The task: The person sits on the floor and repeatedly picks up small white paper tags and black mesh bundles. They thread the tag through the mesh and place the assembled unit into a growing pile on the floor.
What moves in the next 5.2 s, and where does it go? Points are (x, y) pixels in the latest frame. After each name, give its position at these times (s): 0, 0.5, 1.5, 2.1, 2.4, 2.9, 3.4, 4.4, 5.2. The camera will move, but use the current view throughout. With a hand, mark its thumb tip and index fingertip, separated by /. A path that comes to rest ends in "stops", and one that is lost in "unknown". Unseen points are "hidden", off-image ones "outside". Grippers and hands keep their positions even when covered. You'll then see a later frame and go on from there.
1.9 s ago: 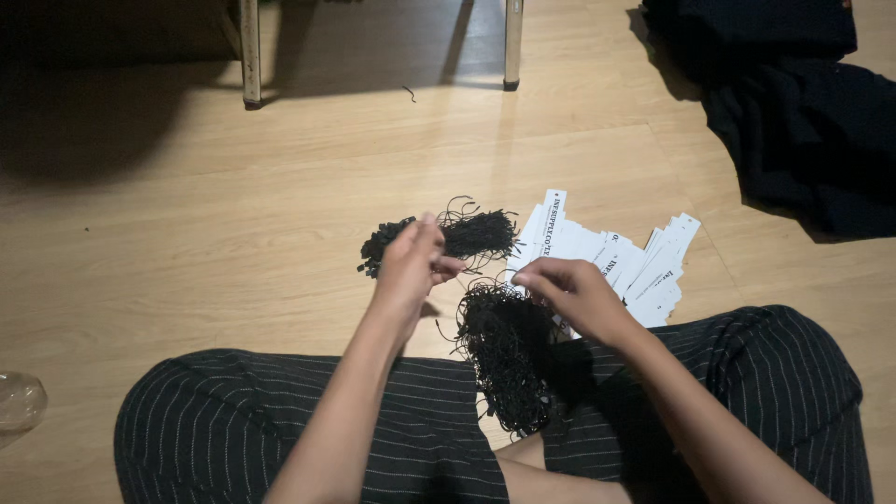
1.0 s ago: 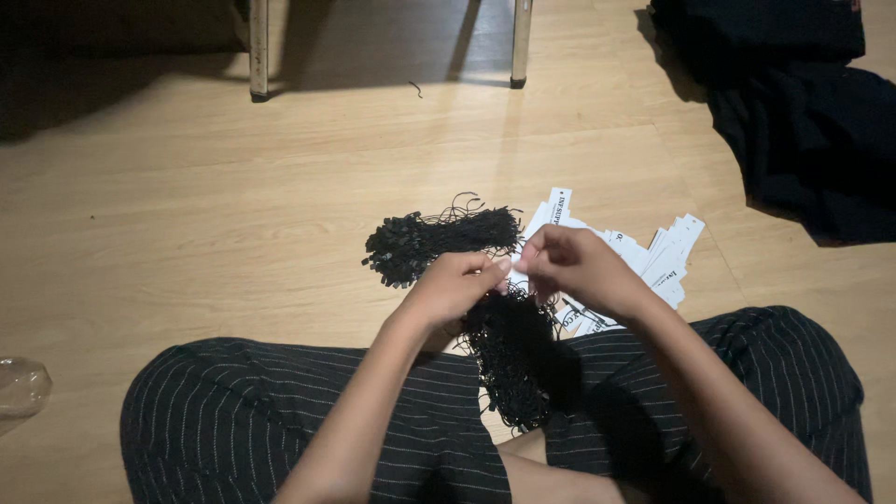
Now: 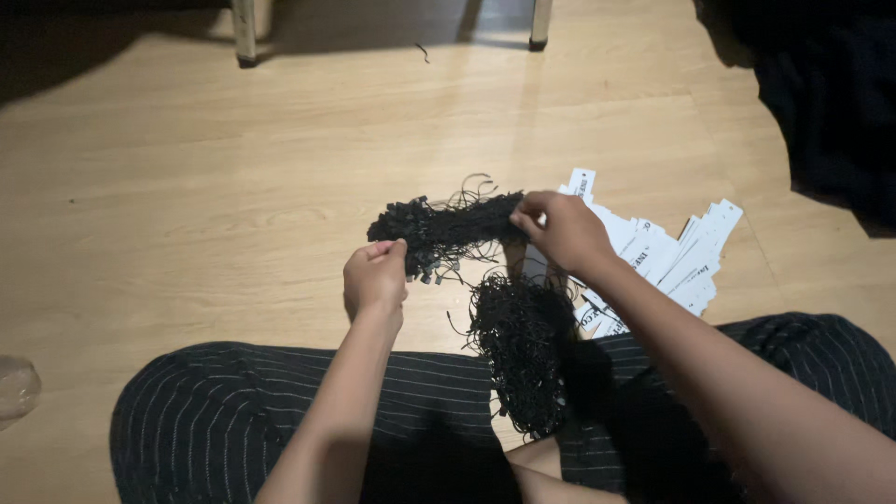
black tag string: hidden hidden (534, 302) (544, 301) (557, 276) (558, 275) (576, 274) (566, 272) (576, 284)
left hand: (406, 244)/(397, 248) (492, 323)/(491, 314) (535, 316)/(539, 314) (542, 327)/(540, 312) (533, 338)/(525, 329) (555, 334)/(518, 293) (580, 253)/(579, 280) (559, 259)/(567, 265) (521, 270)/(534, 276)
right hand: (515, 221)/(517, 218) (521, 329)/(515, 316) (535, 314)/(536, 311) (549, 303)/(546, 299) (580, 240)/(573, 233) (579, 277)/(582, 270) (586, 283)/(579, 269) (565, 282)/(576, 255) (616, 268)/(614, 288)

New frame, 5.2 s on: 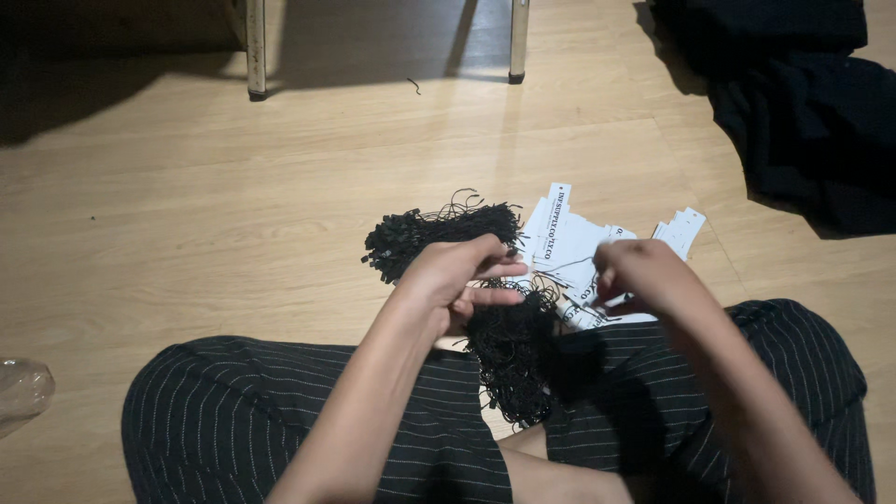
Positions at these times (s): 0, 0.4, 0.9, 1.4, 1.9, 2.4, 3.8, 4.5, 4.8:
black tag string: (552, 269) (515, 257) (484, 240) (453, 216) hidden hidden hidden hidden hidden
black tag string: hidden hidden hidden hidden hidden hidden (541, 252) (537, 259) (541, 276)
left hand: (501, 253)/(514, 261) (499, 225)/(510, 250) (408, 224)/(408, 240) (390, 224)/(393, 232) (399, 242)/(412, 241) (485, 329)/(482, 325) (541, 270)/(539, 259) (526, 268)/(525, 260) (534, 275)/(532, 264)
right hand: (587, 256)/(588, 276) (512, 260)/(497, 288) (558, 250)/(547, 266) (504, 198)/(509, 196) (491, 303)/(487, 294) (529, 329)/(519, 302) (545, 249)/(540, 263) (543, 255)/(537, 276) (524, 312)/(529, 233)

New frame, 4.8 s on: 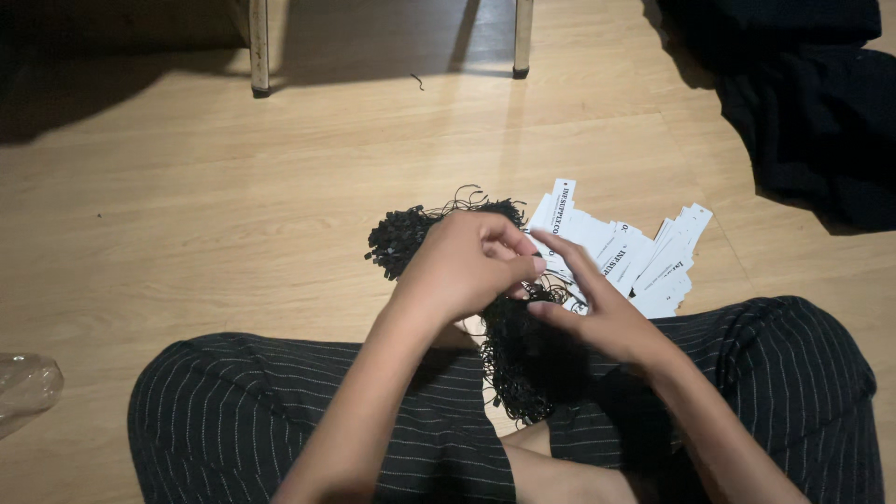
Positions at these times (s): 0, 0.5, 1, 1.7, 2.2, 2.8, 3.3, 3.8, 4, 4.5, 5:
black tag string: (543, 273) (488, 230) (486, 246) (490, 228) (455, 218) hidden hidden hidden hidden hidden hidden
left hand: (536, 272)/(534, 261) (431, 201)/(423, 191) (456, 202)/(449, 190) (469, 209)/(467, 197) (393, 238)/(386, 235) (401, 227)/(397, 226) (492, 321)/(493, 303) (514, 313)/(516, 317) (511, 303)/(514, 309) (523, 312)/(522, 312) (524, 312)/(529, 306)
right hand: (527, 308)/(532, 230) (554, 262)/(538, 278) (534, 297)/(522, 289) (510, 238)/(489, 268) (513, 201)/(520, 206) (503, 257)/(501, 245) (525, 335)/(518, 315) (515, 317)/(516, 315) (532, 300)/(534, 298) (530, 295)/(532, 283) (547, 271)/(542, 276)

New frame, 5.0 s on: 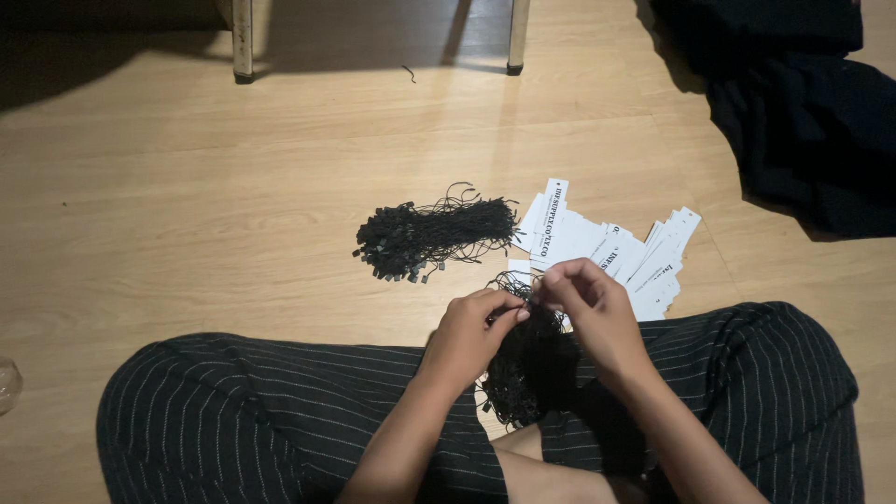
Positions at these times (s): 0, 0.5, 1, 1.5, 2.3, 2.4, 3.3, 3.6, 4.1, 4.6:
black tag string: hidden hidden hidden (532, 279) (568, 260) (569, 261) (545, 278) (514, 261) (499, 257) (464, 228)
left hand: (521, 314)/(525, 309) (528, 326)/(531, 319) (503, 288)/(513, 310) (513, 300)/(510, 299) (478, 331)/(462, 325) (485, 323)/(469, 313) (536, 278)/(542, 271) (491, 246)/(516, 230) (445, 224)/(468, 219) (392, 239)/(392, 237)
right hand: (544, 273)/(538, 277) (531, 270)/(528, 272) (515, 312)/(522, 311) (550, 290)/(545, 285) (588, 246)/(583, 254) (568, 270)/(568, 272) (544, 275)/(560, 207) (523, 273)/(512, 288) (531, 294)/(529, 296) (531, 222)/(537, 220)

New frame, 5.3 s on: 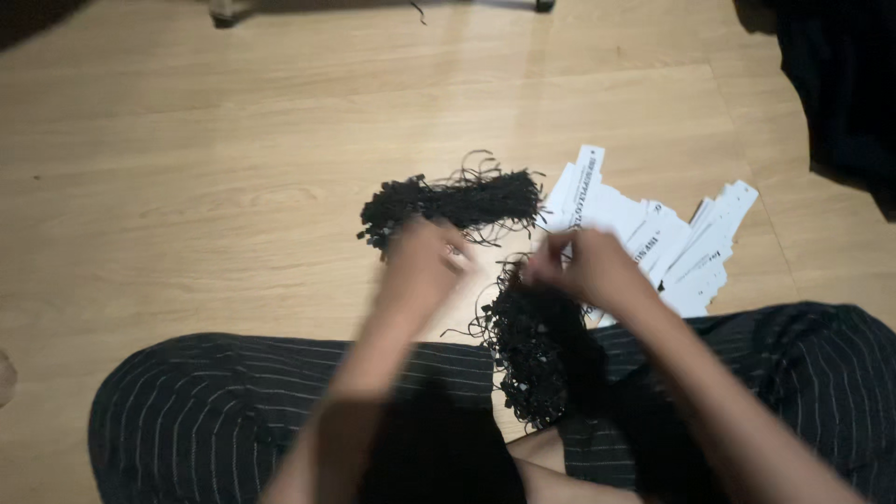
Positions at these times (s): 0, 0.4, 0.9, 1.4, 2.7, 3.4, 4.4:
black tag string: hidden hidden hidden hidden hidden (539, 323) (559, 296)
left hand: (459, 282)/(467, 272) (532, 323)/(527, 321) (539, 307)/(532, 317) (529, 338)/(531, 335) (504, 339)/(510, 334) (542, 335)/(530, 295) (544, 309)/(544, 268)
right hand: (524, 271)/(534, 274) (551, 330)/(540, 318) (559, 289)/(561, 280) (664, 251)/(644, 244) (612, 297)/(626, 281) (554, 339)/(538, 318) (572, 307)/(575, 272)

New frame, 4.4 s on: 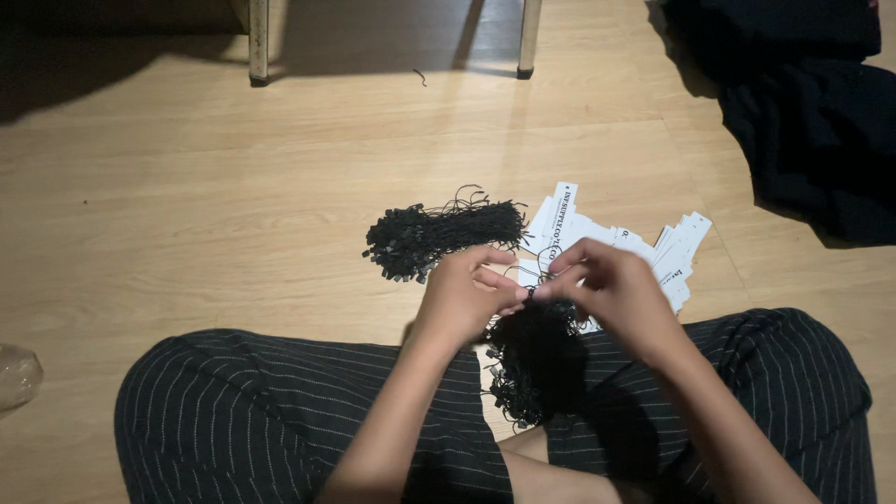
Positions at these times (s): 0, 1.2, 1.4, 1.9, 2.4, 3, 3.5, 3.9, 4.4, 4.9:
black tag string: (532, 290) (506, 255) (505, 257) (496, 257) (456, 216) hidden hidden hidden hidden hidden
left hand: (519, 300)/(520, 268) (448, 231)/(446, 207) (456, 221)/(457, 201) (420, 248)/(417, 225) (386, 239)/(390, 221) (366, 223)/(366, 218) (490, 343)/(483, 350) (519, 328)/(515, 336) (518, 318)/(519, 313) (517, 314)/(520, 306)
right hand: (543, 296)/(545, 269) (554, 285)/(544, 305) (547, 299)/(540, 312) (575, 274)/(565, 278) (520, 213)/(521, 209) (507, 256)/(499, 240) (504, 344)/(506, 343) (522, 307)/(520, 316) (527, 322)/(518, 322) (529, 318)/(527, 315)

